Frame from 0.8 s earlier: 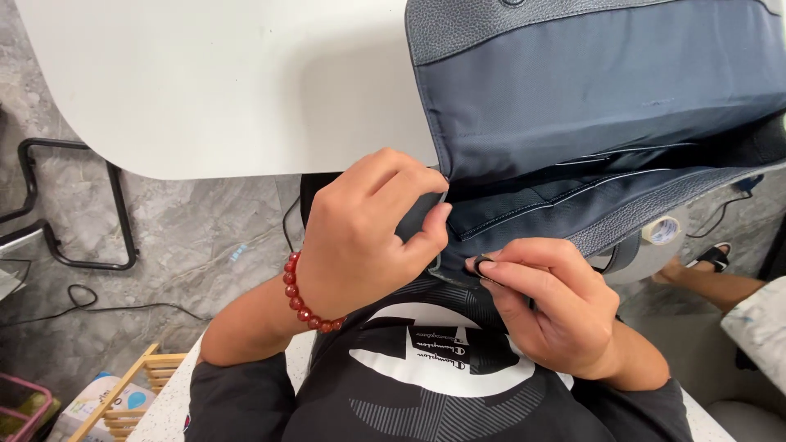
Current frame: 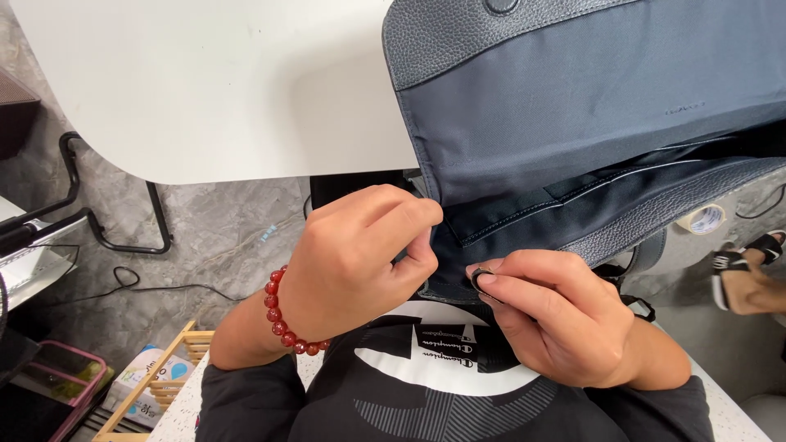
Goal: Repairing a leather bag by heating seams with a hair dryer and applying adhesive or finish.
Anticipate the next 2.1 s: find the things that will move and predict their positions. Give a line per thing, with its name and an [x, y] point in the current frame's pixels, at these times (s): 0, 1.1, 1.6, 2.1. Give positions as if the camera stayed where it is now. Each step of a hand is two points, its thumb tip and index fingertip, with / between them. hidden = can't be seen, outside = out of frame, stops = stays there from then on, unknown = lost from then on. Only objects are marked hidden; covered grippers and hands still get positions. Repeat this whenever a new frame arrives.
dark navy leather bag: [589, 153] [580, 143] [562, 139] [548, 151]
small black tool: [481, 279] [478, 256] [441, 248] [419, 244]
left hand: [421, 225]/[426, 219] [448, 291]/[437, 266] [431, 285]/[444, 282] [425, 288]/[440, 287]
right hand: [486, 280]/[489, 270] [482, 259]/[485, 248] [465, 229]/[447, 218] [463, 244]/[428, 226]

